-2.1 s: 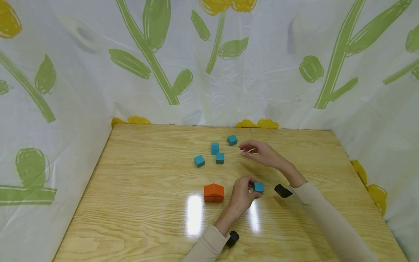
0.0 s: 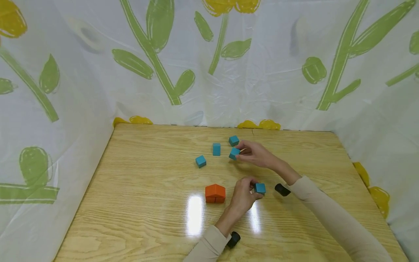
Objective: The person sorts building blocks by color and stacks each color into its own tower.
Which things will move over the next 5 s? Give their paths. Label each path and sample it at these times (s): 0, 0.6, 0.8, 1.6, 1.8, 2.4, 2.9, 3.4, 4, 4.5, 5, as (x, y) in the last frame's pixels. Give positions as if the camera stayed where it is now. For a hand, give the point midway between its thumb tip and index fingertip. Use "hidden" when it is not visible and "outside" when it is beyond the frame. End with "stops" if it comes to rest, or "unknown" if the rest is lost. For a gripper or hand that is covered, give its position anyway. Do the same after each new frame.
blue cube block: (234, 154) (246, 161) (251, 163) (269, 179) (271, 182) (270, 188) stops
right hand: (235, 156) (248, 163) (252, 164) (268, 181) (271, 183) (267, 190) (266, 189) (262, 171) (248, 157) (232, 152) (215, 150)

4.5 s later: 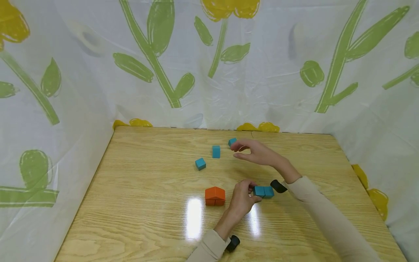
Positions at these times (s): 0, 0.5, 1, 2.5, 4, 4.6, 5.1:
blue cube block: (200, 164) (200, 164) (200, 164) (216, 156) (251, 163) (261, 177) (261, 187)
right hand: (231, 154) (215, 152) (203, 157) (213, 157) (251, 166) (261, 179) (262, 189)

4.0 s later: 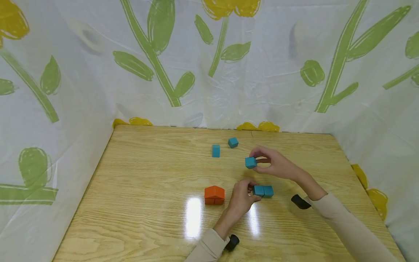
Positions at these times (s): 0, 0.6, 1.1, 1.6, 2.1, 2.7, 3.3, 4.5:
blue cube block: (251, 162) (261, 176) (260, 187) stops
right hand: (251, 165) (260, 178) (261, 188) (262, 189) (262, 190) (262, 171) (255, 156) (234, 141)

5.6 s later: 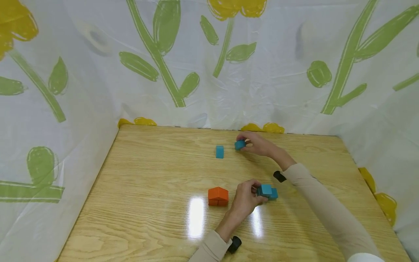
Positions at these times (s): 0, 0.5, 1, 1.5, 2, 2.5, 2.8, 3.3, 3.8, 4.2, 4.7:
blue cube block: (240, 145) (247, 147) (254, 152) (264, 159) (274, 170) (279, 184) (278, 190) stops
right hand: (238, 146) (246, 148) (255, 155) (265, 162) (276, 172) (281, 187) (279, 192) (276, 191) (275, 174) (268, 162) (254, 151)

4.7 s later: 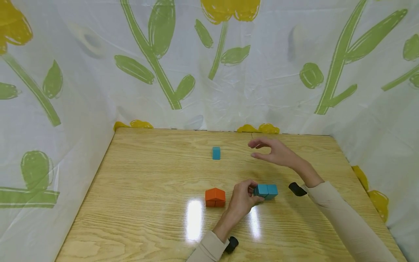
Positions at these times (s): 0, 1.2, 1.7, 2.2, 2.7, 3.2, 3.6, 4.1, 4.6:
blue triangular roof block: (216, 153) (216, 153) (217, 153) (218, 154) (222, 152) (230, 152) (238, 153) (249, 160) (260, 170)
right hand: (250, 152) (221, 148) (215, 153) (216, 154) (221, 153) (230, 153) (238, 155) (251, 163) (262, 173)

